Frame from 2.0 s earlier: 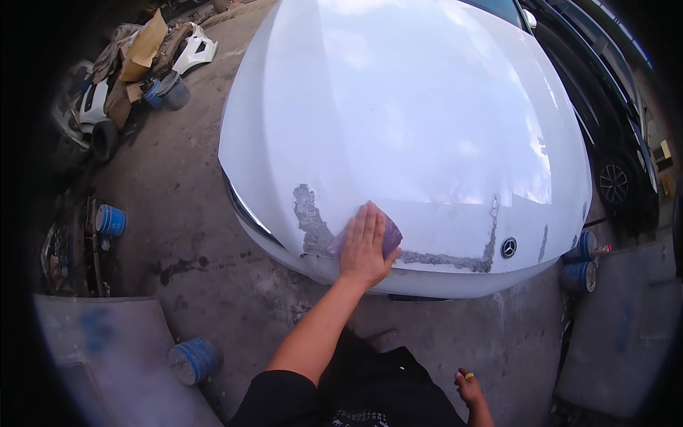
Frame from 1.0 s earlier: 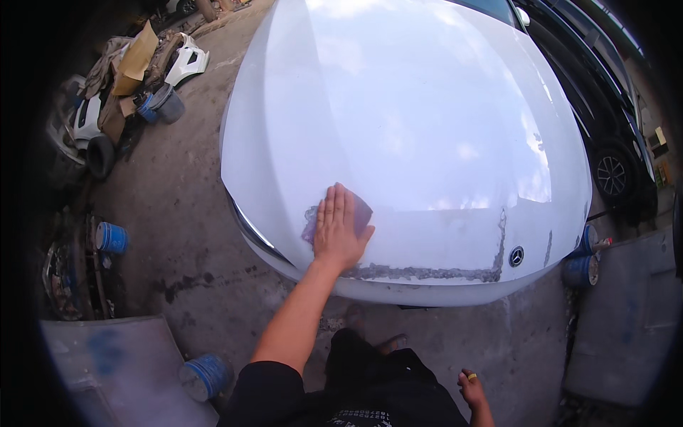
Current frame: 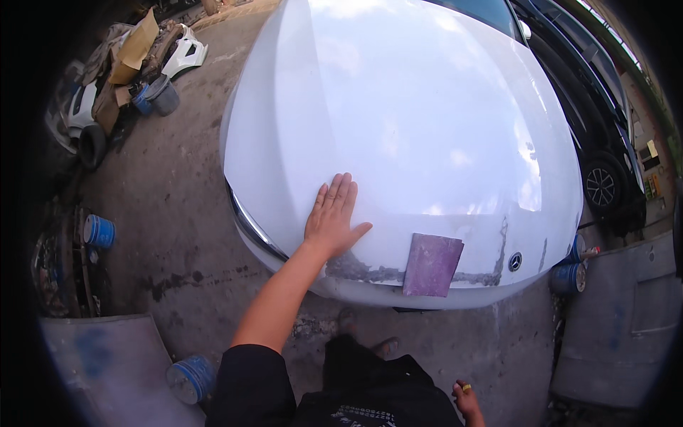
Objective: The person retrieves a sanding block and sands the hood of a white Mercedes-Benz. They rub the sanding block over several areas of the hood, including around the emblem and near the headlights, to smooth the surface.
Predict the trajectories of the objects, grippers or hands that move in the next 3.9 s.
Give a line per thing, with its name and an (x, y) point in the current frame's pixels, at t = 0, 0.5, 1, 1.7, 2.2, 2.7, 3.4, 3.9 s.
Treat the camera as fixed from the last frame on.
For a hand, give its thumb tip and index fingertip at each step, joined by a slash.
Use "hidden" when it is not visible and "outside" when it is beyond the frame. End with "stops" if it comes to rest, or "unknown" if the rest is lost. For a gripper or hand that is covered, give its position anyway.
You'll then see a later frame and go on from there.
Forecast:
purple sandpaper sheet: (432, 265) (432, 265) (432, 265) (432, 265) (419, 269) (469, 296) (470, 373) (440, 385)
right hand: (455, 385)/(456, 381) (439, 339)/(439, 329) (447, 355)/(446, 349) (447, 371)/(445, 366) (447, 376)/(444, 370) (463, 368)/(459, 360) (482, 375)/(493, 353) (450, 390)/(463, 370)

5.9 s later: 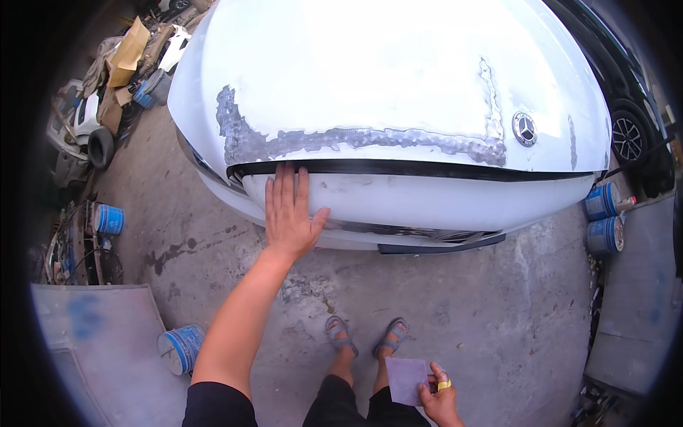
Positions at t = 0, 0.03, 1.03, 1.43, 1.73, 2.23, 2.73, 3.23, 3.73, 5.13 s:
purple sandpaper sheet: (409, 381) (409, 381) (433, 382) (439, 373) (444, 361) (421, 337) (406, 329) (349, 282) (318, 288) (284, 217)
left hand: (326, 206)/(301, 170) (339, 205)/(309, 168) (391, 201)/(344, 173) (341, 186)/(292, 177) (294, 187)/(260, 197) (304, 196)/(266, 197) (306, 203)/(273, 196) (338, 292)/(298, 275) (310, 293)/(320, 271) (304, 215)/(272, 196)
right hand: (421, 385)/(433, 364) (422, 386)/(435, 364) (443, 387)/(454, 366) (452, 376)/(459, 356) (458, 364)/(463, 341) (436, 338)/(438, 310) (420, 328)/(422, 300) (378, 292)/(365, 253) (343, 301)/(318, 254) (412, 309)/(411, 279)

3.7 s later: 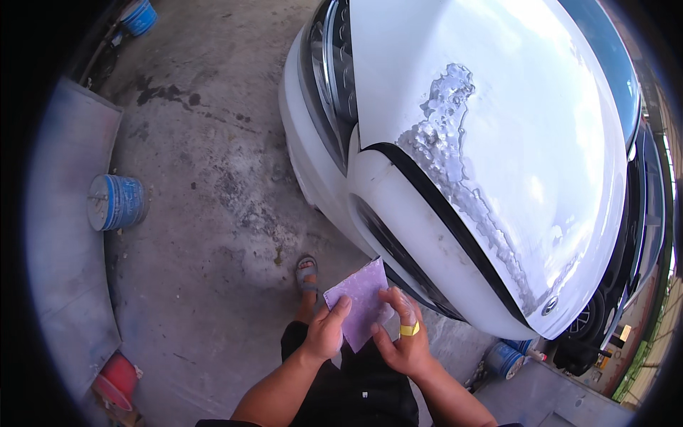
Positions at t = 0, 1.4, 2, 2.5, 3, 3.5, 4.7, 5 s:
purple sandpaper sheet: (359, 302) (371, 213) (371, 203) (371, 221) (360, 198) (378, 217) (382, 210) (386, 217)
left hand: (346, 300)/(360, 280) (392, 230)/(376, 183) (396, 225)/(374, 179) (390, 231)/(372, 188) (388, 210)/(362, 172) (402, 228)/(378, 186) (403, 227)/(396, 177) (406, 228)/(400, 178)
right hand: (374, 326)/(394, 286) (397, 346)/(404, 319) (401, 352)/(406, 327) (404, 350)/(410, 324) (407, 351)/(412, 326) (404, 353)/(409, 328) (406, 352)/(411, 327) (410, 352)/(414, 327)

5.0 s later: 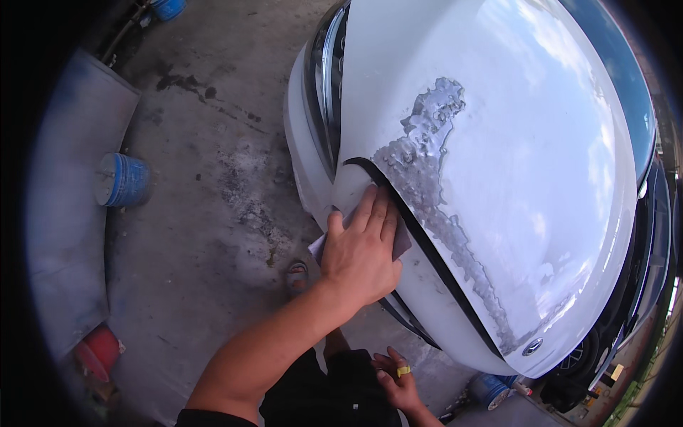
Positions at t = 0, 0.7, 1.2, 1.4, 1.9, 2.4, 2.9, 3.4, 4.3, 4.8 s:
purple sandpaper sheet: (363, 234) (361, 209) (361, 245) (359, 205) (368, 252) (358, 229) (363, 232) (366, 243) (374, 221) (373, 217)
left hand: (383, 248)/(382, 196) (384, 242)/(373, 187) (380, 256)/(370, 206) (384, 231)/(369, 177) (390, 261)/(372, 212) (385, 245)/(356, 201) (389, 245)/(360, 202) (388, 253)/(368, 203) (400, 229)/(381, 174) (401, 243)/(391, 190)
right hand: (379, 373)/(388, 349) (384, 375)/(395, 351) (380, 378)/(391, 354) (379, 379)/(390, 356) (381, 381)/(391, 358) (381, 384)/(392, 360) (378, 385)/(388, 361) (372, 387)/(383, 363) (359, 390)/(371, 367) (355, 392)/(367, 368)

